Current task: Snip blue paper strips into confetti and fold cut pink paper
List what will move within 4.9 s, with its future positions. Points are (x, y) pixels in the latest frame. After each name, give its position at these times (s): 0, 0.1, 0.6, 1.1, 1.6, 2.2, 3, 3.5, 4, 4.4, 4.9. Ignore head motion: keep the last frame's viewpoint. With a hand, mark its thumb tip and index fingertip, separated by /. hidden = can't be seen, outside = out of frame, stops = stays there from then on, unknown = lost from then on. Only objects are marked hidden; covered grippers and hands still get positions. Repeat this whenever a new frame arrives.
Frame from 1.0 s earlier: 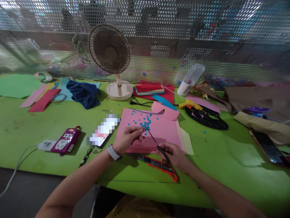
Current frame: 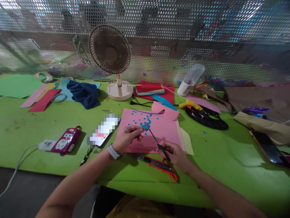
thin blue paper strip: (141, 129) (141, 129) (141, 129) (142, 130) (142, 129) (138, 132) (135, 137) (136, 137) (140, 132) stops
left hand: (144, 130)/(145, 132) (144, 130)/(144, 132) (144, 129)/(145, 131) (144, 130)/(146, 133) (144, 130)/(146, 132) (143, 128)/(144, 133) (145, 131)/(142, 141) (145, 133)/(143, 141) (144, 131)/(146, 135) stops

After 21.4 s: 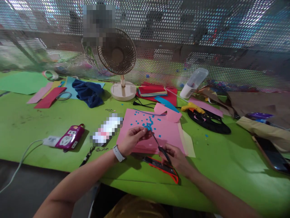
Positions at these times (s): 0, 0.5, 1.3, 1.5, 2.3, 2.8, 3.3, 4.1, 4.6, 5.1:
black-handled scissors: (160, 148) (161, 147) (161, 147) (161, 148) (160, 149) (160, 149) (160, 149) (160, 149) (176, 136) (190, 136)
left hand: (148, 129)/(149, 132) (144, 126)/(147, 131) (148, 129)/(149, 133) (147, 128)/(148, 132) (148, 131)/(149, 135) (148, 131)/(149, 135) (148, 131)/(149, 135) (149, 131)/(149, 135) (141, 120)/(141, 123) (132, 102)/(130, 106)
right hand: (157, 153)/(162, 155) (158, 153)/(162, 155) (158, 151)/(162, 154) (157, 153)/(163, 156) (155, 154)/(162, 156) (155, 155)/(163, 156) (156, 153)/(162, 156) (155, 154)/(161, 156) (173, 139)/(178, 142) (193, 141)/(195, 139)

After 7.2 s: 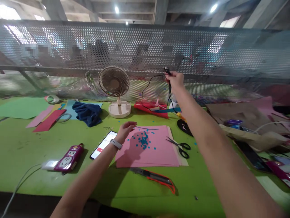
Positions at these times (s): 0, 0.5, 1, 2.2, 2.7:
black glue gun power cord with plug: (169, 74) (227, 68) (243, 143) hidden hidden
left hand: (136, 125)/(136, 124) (152, 125)/(152, 122) (177, 137)/(175, 129) (172, 176)/(173, 173) (171, 175)/(170, 175)
right hand: (166, 75)/(165, 74) (215, 70)/(220, 66) (243, 132)/(239, 135) unknown

